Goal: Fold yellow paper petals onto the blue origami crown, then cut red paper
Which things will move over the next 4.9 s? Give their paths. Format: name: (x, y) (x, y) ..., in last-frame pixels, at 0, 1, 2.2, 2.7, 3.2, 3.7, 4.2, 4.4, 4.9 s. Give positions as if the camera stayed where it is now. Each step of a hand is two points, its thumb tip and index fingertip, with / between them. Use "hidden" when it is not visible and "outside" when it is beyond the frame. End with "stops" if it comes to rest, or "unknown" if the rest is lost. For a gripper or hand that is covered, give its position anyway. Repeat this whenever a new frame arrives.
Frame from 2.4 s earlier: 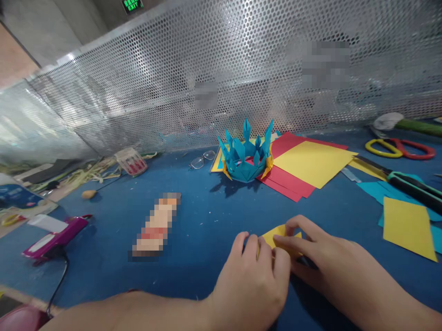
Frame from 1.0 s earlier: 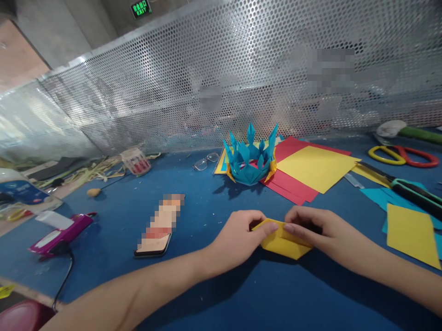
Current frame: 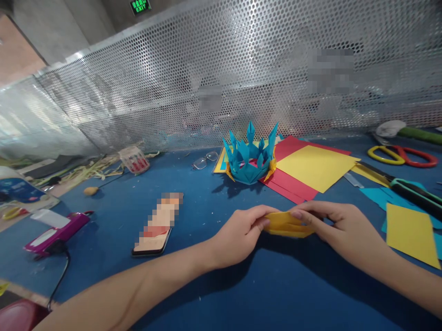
folded yellow paper petal: (288, 224) (285, 234) (282, 242) stops
left hand: (270, 222)/(286, 220) (267, 235)/(274, 234) (260, 235)/(273, 250) (267, 243)/(270, 241) (271, 252)/(269, 251) (271, 249)/(264, 254) (270, 241)/(265, 245) (270, 241)/(261, 242) (267, 239)/(262, 242)
right hand: (290, 212)/(289, 221) (295, 240)/(281, 234) (291, 262)/(300, 258) (286, 258)/(289, 254) (291, 248)/(296, 256) (287, 254)/(302, 255) (283, 241)/(301, 254) (283, 240)/(302, 252) (283, 241)/(306, 251)

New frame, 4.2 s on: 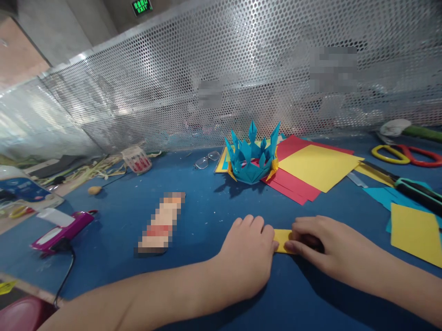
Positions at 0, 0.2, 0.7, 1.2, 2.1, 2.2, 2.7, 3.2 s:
folded yellow paper petal: (282, 241) (282, 241) (282, 241) (281, 241) (286, 241) (286, 241) (293, 242) (275, 238)
left hand: (273, 241)/(267, 244) (273, 240)/(264, 241) (270, 239)/(264, 242) (266, 241)/(266, 238) (268, 247)/(275, 251) (263, 251)/(274, 255) (277, 251)/(281, 253) (269, 240)/(274, 243)
right hand: (285, 241)/(304, 254) (286, 240)/(304, 252) (285, 240)/(309, 251) (292, 240)/(306, 249) (289, 241)/(318, 254) (288, 242)/(322, 253) (294, 224)/(290, 225) (291, 239)/(274, 227)

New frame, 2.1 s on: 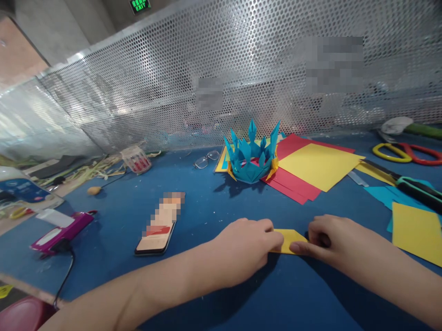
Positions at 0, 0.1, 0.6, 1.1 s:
folded yellow paper petal: (286, 241) (286, 241) (293, 242) (275, 238)
left hand: (268, 247)/(275, 251) (263, 251)/(275, 255) (277, 251)/(281, 253) (269, 240)/(274, 243)
right hand: (289, 241)/(319, 254) (288, 242)/(322, 253) (294, 224)/(290, 225) (292, 239)/(274, 227)

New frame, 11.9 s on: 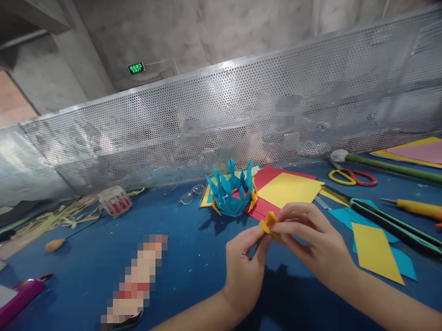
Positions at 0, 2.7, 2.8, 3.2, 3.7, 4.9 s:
folded yellow paper petal: (271, 228) (275, 229) (275, 229) (276, 232) (274, 230) (262, 230)
left hand: (272, 234)/(282, 228) (262, 231)/(271, 216) (263, 231)/(270, 215) (263, 233)/(275, 220) (265, 229)/(274, 219) (263, 230)/(265, 236)
right hand: (282, 227)/(270, 230) (268, 227)/(268, 232) (268, 226)/(268, 233) unknown

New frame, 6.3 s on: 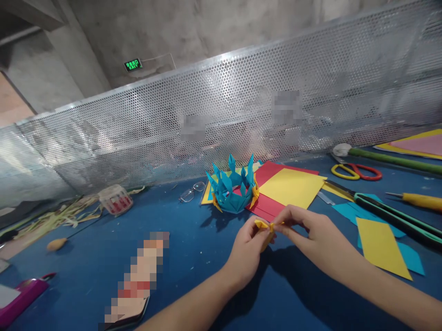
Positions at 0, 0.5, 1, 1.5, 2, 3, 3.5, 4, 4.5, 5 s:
folded yellow paper petal: (265, 230) (266, 228) (271, 229) (276, 233) (275, 241) (279, 234) (266, 226) (272, 226) (272, 241) (279, 240)
left hand: (273, 228)/(271, 232) (277, 230)/(273, 238) (276, 233)/(274, 240) (282, 237)/(278, 242) (277, 224)/(278, 238) (282, 225)/(275, 241) (276, 228)/(268, 231) (271, 223)/(267, 242) (274, 240)/(288, 239) (282, 240)/(281, 261)
right hand: (276, 226)/(277, 231) (276, 228)/(280, 232) (272, 227)/(270, 221) (272, 218)/(275, 227) (279, 214)/(278, 223) (268, 226)/(272, 234) (272, 216)/(274, 226) (270, 232)/(275, 247) (268, 249)/(273, 265) (278, 232)/(274, 220)

